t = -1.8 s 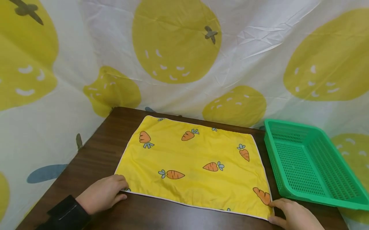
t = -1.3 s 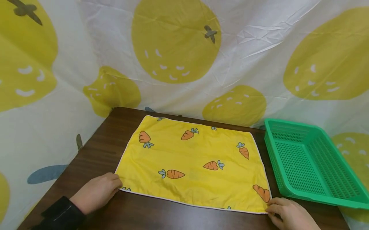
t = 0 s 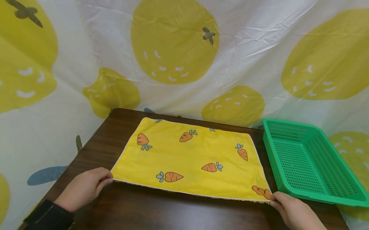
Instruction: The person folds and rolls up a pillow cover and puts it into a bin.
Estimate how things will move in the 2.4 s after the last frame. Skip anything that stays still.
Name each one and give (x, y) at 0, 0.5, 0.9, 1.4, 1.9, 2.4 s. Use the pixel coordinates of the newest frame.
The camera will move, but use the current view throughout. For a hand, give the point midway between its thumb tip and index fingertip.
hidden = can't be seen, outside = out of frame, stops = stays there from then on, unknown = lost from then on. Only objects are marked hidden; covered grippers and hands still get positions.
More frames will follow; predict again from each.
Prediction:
yellow carrot-print pillow cover: (193, 161) (192, 162) (191, 164) (190, 165) (189, 171) (189, 162)
left hand: (116, 177) (113, 176) (111, 175) (107, 176) (101, 175) (105, 147)
right hand: (261, 197) (261, 196) (261, 197) (262, 200) (267, 199) (267, 171)

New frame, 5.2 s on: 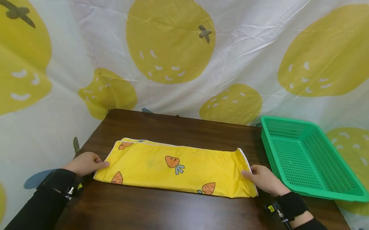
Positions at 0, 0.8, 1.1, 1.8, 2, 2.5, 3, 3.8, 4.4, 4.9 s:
yellow carrot-print pillow cover: (179, 169) (179, 169) (181, 168) (182, 166) (182, 167) (182, 167) (182, 168) (182, 168) (181, 165) (178, 159)
left hand: (108, 163) (116, 146) (116, 144) (118, 145) (118, 145) (125, 159) (123, 163) (123, 175) (118, 175) (113, 178)
right hand: (236, 169) (242, 159) (244, 158) (245, 158) (244, 159) (245, 173) (248, 180) (240, 192) (235, 192) (233, 174)

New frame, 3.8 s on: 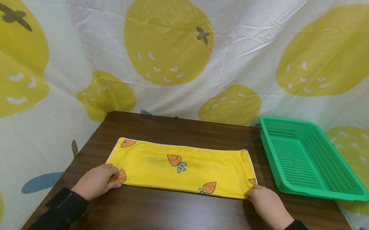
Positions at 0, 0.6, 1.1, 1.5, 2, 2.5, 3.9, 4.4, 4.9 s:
yellow carrot-print pillow cover: (182, 169) (180, 166) (178, 161) (177, 157) (176, 156) (177, 157) (186, 156) (187, 157) (192, 158)
left hand: (122, 178) (117, 178) (112, 181) (113, 180) (121, 167) (127, 153) (138, 171) (139, 173) (145, 177)
right hand: (240, 193) (235, 193) (233, 175) (231, 167) (222, 164) (204, 162) (222, 146) (220, 150) (227, 148)

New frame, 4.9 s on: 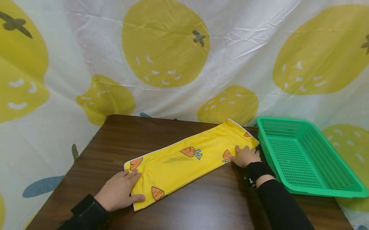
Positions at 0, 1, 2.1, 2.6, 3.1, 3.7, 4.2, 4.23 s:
right hand: (225, 149) (181, 179) (161, 207) (158, 203) (162, 194) (158, 200) (166, 213) (165, 212)

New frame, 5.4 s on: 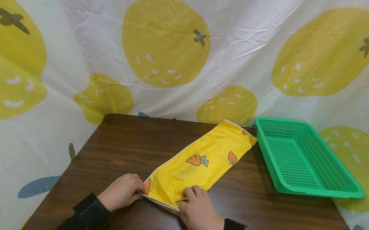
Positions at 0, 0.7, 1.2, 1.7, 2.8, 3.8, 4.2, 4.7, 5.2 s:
left hand: (145, 190) (147, 187) (149, 183) (147, 189) (144, 194) (155, 181) stops
right hand: (175, 201) outside (179, 219) (173, 220) unknown

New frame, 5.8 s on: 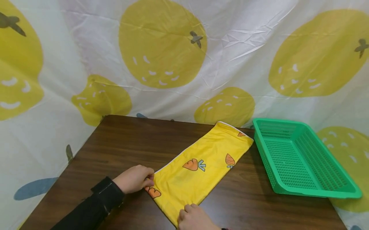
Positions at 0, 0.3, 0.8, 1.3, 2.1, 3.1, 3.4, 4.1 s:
left hand: (153, 179) (151, 174) (156, 196) (158, 193) (159, 191) (158, 188) (156, 185) (155, 180)

